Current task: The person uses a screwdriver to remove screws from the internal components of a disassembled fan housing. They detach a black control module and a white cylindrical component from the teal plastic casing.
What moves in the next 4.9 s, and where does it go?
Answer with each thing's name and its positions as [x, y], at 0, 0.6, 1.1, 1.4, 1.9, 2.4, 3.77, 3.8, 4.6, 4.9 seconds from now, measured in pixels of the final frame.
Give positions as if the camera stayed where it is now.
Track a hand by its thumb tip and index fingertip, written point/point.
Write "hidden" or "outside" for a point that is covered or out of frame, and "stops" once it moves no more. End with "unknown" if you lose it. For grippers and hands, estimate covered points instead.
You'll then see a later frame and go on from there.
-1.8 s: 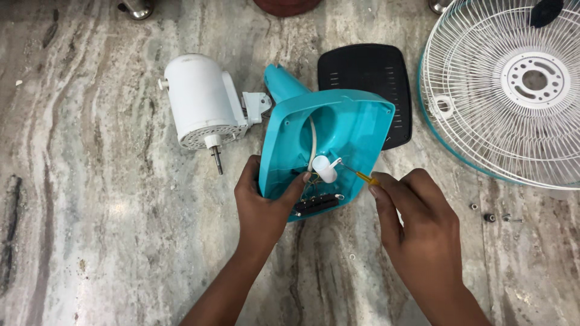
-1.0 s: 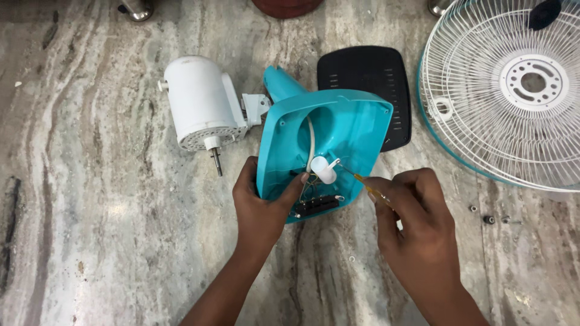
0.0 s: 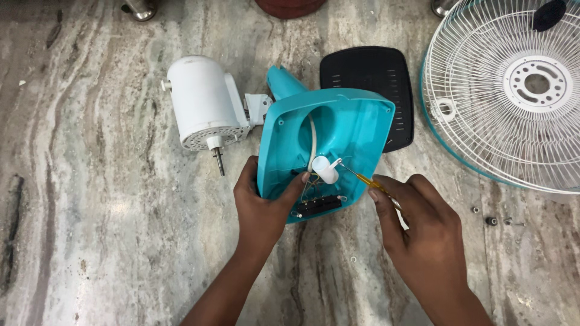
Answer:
right hand: [376, 197]/[377, 180] [375, 197]/[376, 177] [384, 197]/[375, 175] [372, 197]/[373, 179] [375, 201]/[368, 185] [374, 200]/[370, 181] [366, 200]/[362, 181] [367, 200]/[362, 181] [368, 199]/[367, 180] [368, 198]/[367, 179]

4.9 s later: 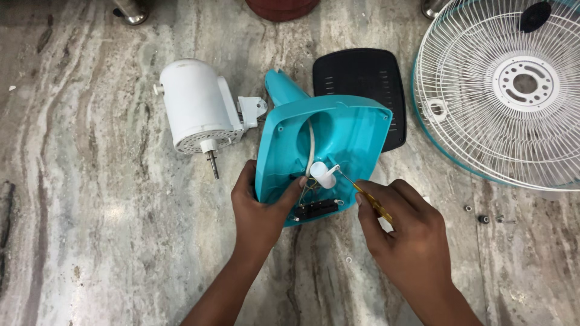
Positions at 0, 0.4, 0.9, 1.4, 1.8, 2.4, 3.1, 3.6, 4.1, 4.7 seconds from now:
teal plastic fan base housing: [321, 157] [318, 157] [318, 155] [319, 155] [319, 154] [327, 155] [320, 148] [318, 150] [315, 147] [310, 144]
yellow-handled screwdriver: [368, 198] [365, 195] [363, 194] [364, 196] [377, 191] [379, 183] [372, 174] [358, 176] [360, 178] [352, 185]
right hand: [362, 201]/[361, 183] [362, 201]/[359, 186] [359, 200]/[358, 184] [362, 199]/[357, 185] [375, 198]/[370, 176] [344, 175]/[352, 167] [336, 164]/[342, 157] [335, 165]/[343, 159] [338, 167]/[346, 161] [337, 169]/[346, 164]

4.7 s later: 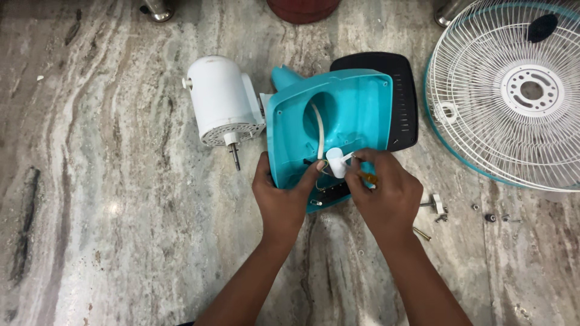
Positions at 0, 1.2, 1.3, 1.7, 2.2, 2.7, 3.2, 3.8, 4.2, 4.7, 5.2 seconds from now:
teal plastic fan base housing: [328, 137] [320, 137] [318, 137] [331, 143] [339, 146] [339, 140] [337, 140] [332, 137] [335, 138] [323, 139] [318, 160]
yellow-handled screwdriver: [367, 177] [400, 136] [404, 134] [422, 198] [392, 191] [394, 185] [422, 179] [425, 175] [408, 180] [395, 186] [369, 198]
white cylindrical capacitor: [337, 162] [345, 166] [344, 165] [352, 174] [356, 176] [350, 175] [364, 174] [372, 163] [361, 165] [343, 168] [338, 190]
left hand: [320, 163]/[298, 160] [313, 161]/[293, 148] [313, 162]/[293, 149] [294, 159]/[295, 149] [292, 163]/[292, 143] [293, 160]/[299, 146] [289, 159]/[295, 141] [279, 158]/[292, 146] [285, 161]/[295, 146] [267, 154]/[283, 154] [273, 156]/[264, 146]
right hand: [353, 161]/[362, 156] [400, 145]/[399, 137] [399, 140]/[405, 136] [389, 189]/[392, 174] [356, 188]/[369, 164] [362, 183]/[367, 176] [382, 188]/[382, 179] [386, 176]/[387, 167] [374, 171]/[376, 168] [362, 182]/[368, 166] [345, 194]/[347, 172]

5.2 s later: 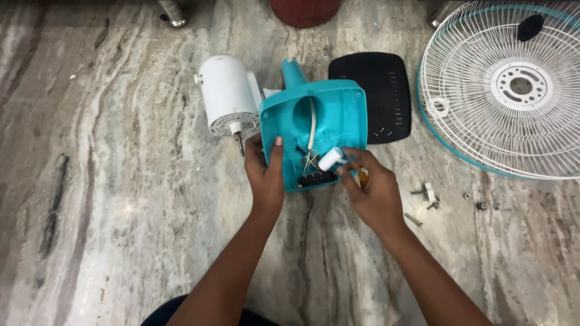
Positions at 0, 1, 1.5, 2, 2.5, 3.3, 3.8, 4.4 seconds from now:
teal plastic fan base housing: [314, 134] [315, 141] [315, 141] [315, 141] [315, 141] [328, 131] [333, 128] [337, 144]
yellow-handled screwdriver: [362, 176] [392, 186] [398, 194] [402, 198] [365, 187] [359, 185] [380, 177] [373, 182]
white cylindrical capacitor: [330, 158] [328, 163] [328, 163] [328, 163] [328, 163] [337, 155] [351, 161] [344, 174]
left hand: [277, 139]/[270, 132] [191, 139]/[218, 114] [187, 137]/[216, 111] [255, 150]/[262, 108] [280, 147]/[279, 138] [297, 152]/[289, 155] [297, 157]/[306, 162] [302, 161]/[308, 170]
right hand: [341, 172]/[342, 154] [409, 155]/[382, 141] [417, 157]/[384, 138] [416, 163]/[383, 132] [358, 187]/[354, 176] [340, 190]/[350, 171] [350, 180]/[364, 162] [355, 183]/[361, 170]

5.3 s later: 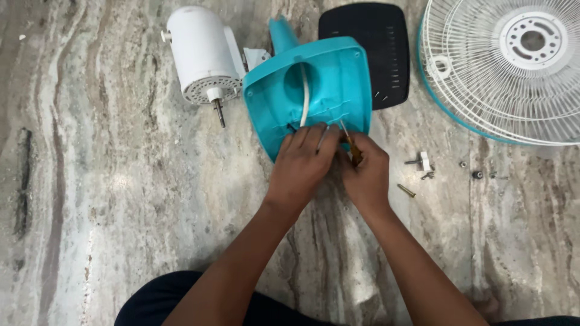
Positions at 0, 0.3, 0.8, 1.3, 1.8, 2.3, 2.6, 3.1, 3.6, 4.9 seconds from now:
teal plastic fan base housing: [309, 101] [300, 100] [300, 95] [294, 102] [291, 105] [288, 104] [289, 104] [285, 108] [285, 106] [277, 107]
yellow-handled screwdriver: [353, 148] [384, 141] [371, 161] [367, 168] [364, 171] [364, 168] [363, 167] [361, 168] [359, 167] [356, 171]
white cylindrical capacitor: [320, 140] [318, 138] [283, 110] [288, 107] [291, 100] [279, 101] [284, 100] [284, 100] [283, 100] hidden
left hand: [323, 151]/[334, 127] [313, 147]/[318, 125] [298, 122]/[283, 92] [304, 115]/[293, 92] [298, 114]/[295, 95] [293, 121]/[293, 96] [297, 112]/[301, 101] [303, 114]/[299, 104] [304, 114]/[302, 103] [299, 110]/[299, 101]
right hand: [340, 150]/[340, 134] [357, 139]/[369, 121] [348, 164]/[344, 163] [343, 178]/[336, 173] [340, 180]/[336, 180] [340, 178]/[336, 176] [339, 179]/[335, 176] [337, 180]/[335, 180] [336, 182]/[333, 178] [329, 186]/[331, 183]

